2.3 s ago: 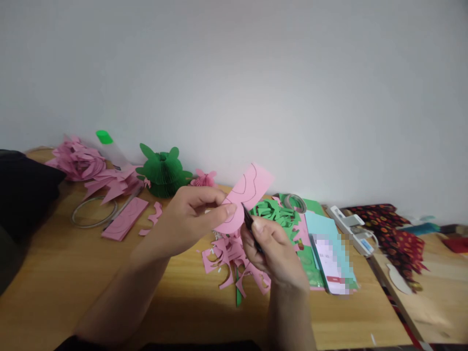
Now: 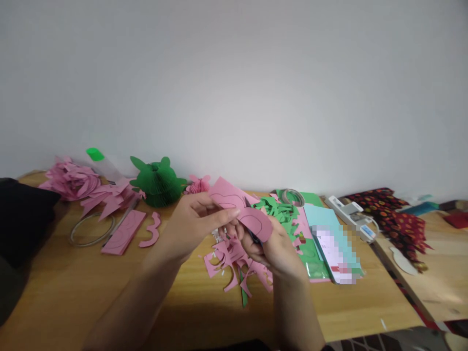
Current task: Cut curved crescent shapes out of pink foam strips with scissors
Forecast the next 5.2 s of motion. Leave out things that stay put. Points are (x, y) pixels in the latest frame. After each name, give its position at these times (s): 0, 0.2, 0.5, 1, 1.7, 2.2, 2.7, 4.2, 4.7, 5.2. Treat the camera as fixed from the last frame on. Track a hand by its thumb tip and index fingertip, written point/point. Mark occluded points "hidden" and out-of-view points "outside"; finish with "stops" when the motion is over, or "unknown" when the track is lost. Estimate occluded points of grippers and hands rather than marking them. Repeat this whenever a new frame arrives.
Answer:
pink foam strip with drawn curves: (241, 208) (240, 207) (240, 205) (241, 204) (240, 205) (238, 207) (238, 209) (233, 219) (231, 222) (229, 224)
small dark scissors: (252, 224) (251, 229) (251, 227) (252, 226) (253, 232) (255, 235) (257, 242) (248, 218) (246, 222) (248, 225)
left hand: (239, 211)/(237, 221) (242, 209)/(234, 222) (239, 208)/(235, 222) (241, 207)/(238, 222) (240, 210)/(236, 223) (238, 212)/(235, 223) (238, 214)/(237, 224) (231, 206)/(227, 224) (230, 208)/(212, 230) (226, 201)/(221, 220)
right hand: (246, 213)/(242, 240) (246, 210)/(243, 240) (246, 210)/(242, 236) (246, 210)/(249, 237) (244, 217)/(250, 239) (245, 221)/(253, 244) (245, 225)/(257, 249) (250, 213)/(259, 252) (249, 215)/(258, 254) (249, 215)/(255, 253)

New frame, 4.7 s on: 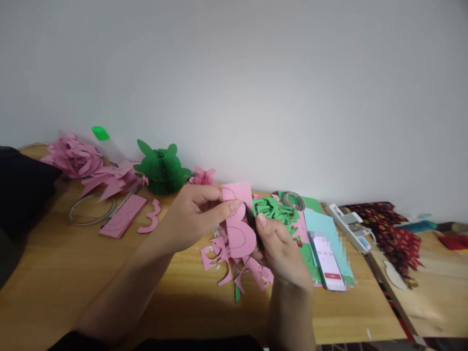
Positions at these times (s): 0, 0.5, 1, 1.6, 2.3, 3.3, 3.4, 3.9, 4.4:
pink foam strip with drawn curves: (238, 218) (235, 221) (234, 221) (232, 222) (234, 223) (237, 224) (237, 224) (238, 226) (246, 227)
left hand: (237, 204)/(218, 225) (234, 197)/(227, 216) unknown

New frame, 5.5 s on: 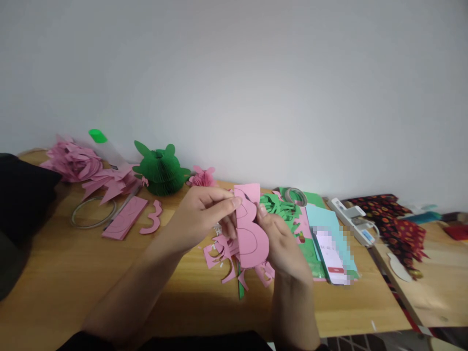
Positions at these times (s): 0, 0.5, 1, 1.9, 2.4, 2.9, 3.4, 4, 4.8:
pink foam strip with drawn curves: (249, 224) (252, 223) (248, 222) (241, 227) (236, 236) (235, 239) (229, 239) (225, 242) (251, 232)
small dark scissors: (254, 207) (254, 202) (253, 204) (252, 214) (251, 219) (251, 220) (251, 217) (248, 221) (275, 227)
left hand: (241, 203)/(240, 224) (244, 204)/(243, 225) (244, 200)/(241, 216) (241, 202)/(232, 222) (239, 209)/(226, 232) (242, 211)/(228, 231) (241, 211)/(224, 230) (239, 213)/(223, 234) (267, 215)/(263, 218)
right hand: (254, 206)/(254, 243) (257, 208)/(253, 233) (251, 206)/(259, 237) (253, 206)/(257, 244) (254, 211)/(259, 249) (254, 212)/(262, 251) (254, 214)/(263, 250) (252, 218)/(261, 252) (278, 212)/(283, 243)

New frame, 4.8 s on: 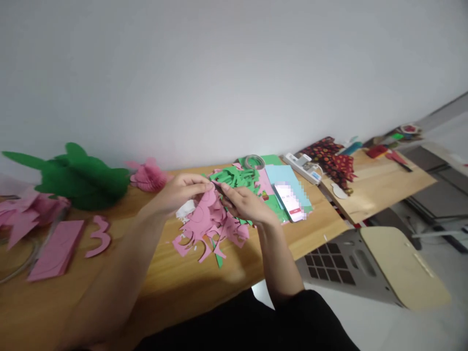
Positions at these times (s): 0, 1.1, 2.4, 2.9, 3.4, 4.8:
pink foam strip with drawn curves: (203, 210) (210, 199) (153, 169) (153, 168) (152, 168) (148, 165)
small dark scissors: (223, 196) (234, 193) (194, 179) (192, 181) (193, 181) (190, 185)
left hand: (214, 188)/(213, 192) (197, 188)/(191, 192) (173, 168)/(169, 184) (172, 168)/(168, 180) (172, 166)/(168, 181) (167, 165)/(167, 182)
right hand: (221, 181)/(236, 208) (218, 199)/(228, 204) (196, 167)/(188, 200) (195, 168)/(190, 201) (197, 168)/(191, 201) (192, 171)/(193, 208)

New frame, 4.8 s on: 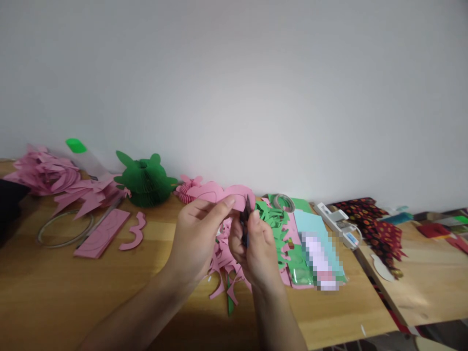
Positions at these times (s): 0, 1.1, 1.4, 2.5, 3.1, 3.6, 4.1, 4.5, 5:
pink foam strip with drawn curves: (222, 193) (219, 189) (220, 188) (228, 187) (230, 185) (233, 183) (238, 183) (239, 183) (243, 184)
left hand: (236, 198)/(231, 211) (232, 194)/(225, 211) (228, 193)/(219, 213) (241, 205)/(240, 214) (240, 203)/(239, 208) (238, 203)/(237, 206) (238, 203)/(235, 208) stops

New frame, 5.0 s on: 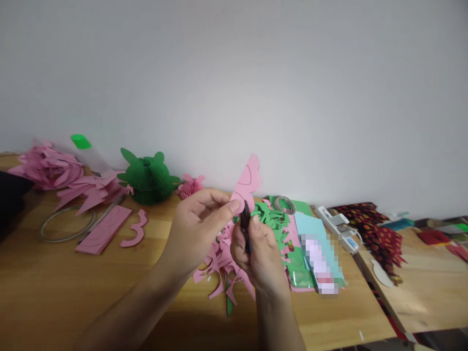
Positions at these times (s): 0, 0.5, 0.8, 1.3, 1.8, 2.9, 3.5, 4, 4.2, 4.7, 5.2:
pink foam strip with drawn curves: (247, 184) (248, 187) (250, 190) (253, 192) (254, 197) (255, 210) (252, 210) (242, 196) (252, 202) (258, 230) (251, 206)
small dark scissors: (246, 223) (245, 223) (245, 223) (246, 225) (245, 226) (243, 230) (242, 231) (253, 222) (271, 210) (280, 222) (321, 215)
left hand: (239, 202)/(237, 207) (240, 203)/(237, 209) (236, 201)/(235, 206) (237, 206)/(235, 210) (237, 209)/(236, 215) (231, 216)/(232, 225) (230, 216)/(230, 224) (233, 208)/(233, 208) (242, 211)/(242, 210) (245, 205)/(245, 212) (239, 202)/(234, 202)
right hand: (252, 214)/(241, 250) (252, 214)/(240, 248) (251, 215)/(240, 250) (251, 216)/(241, 251) (250, 218)/(242, 254) (247, 224)/(248, 261) (244, 223)/(250, 261) (259, 210)/(246, 239) (254, 208)/(250, 217) (262, 233)/(276, 244) (294, 209)/(291, 216)

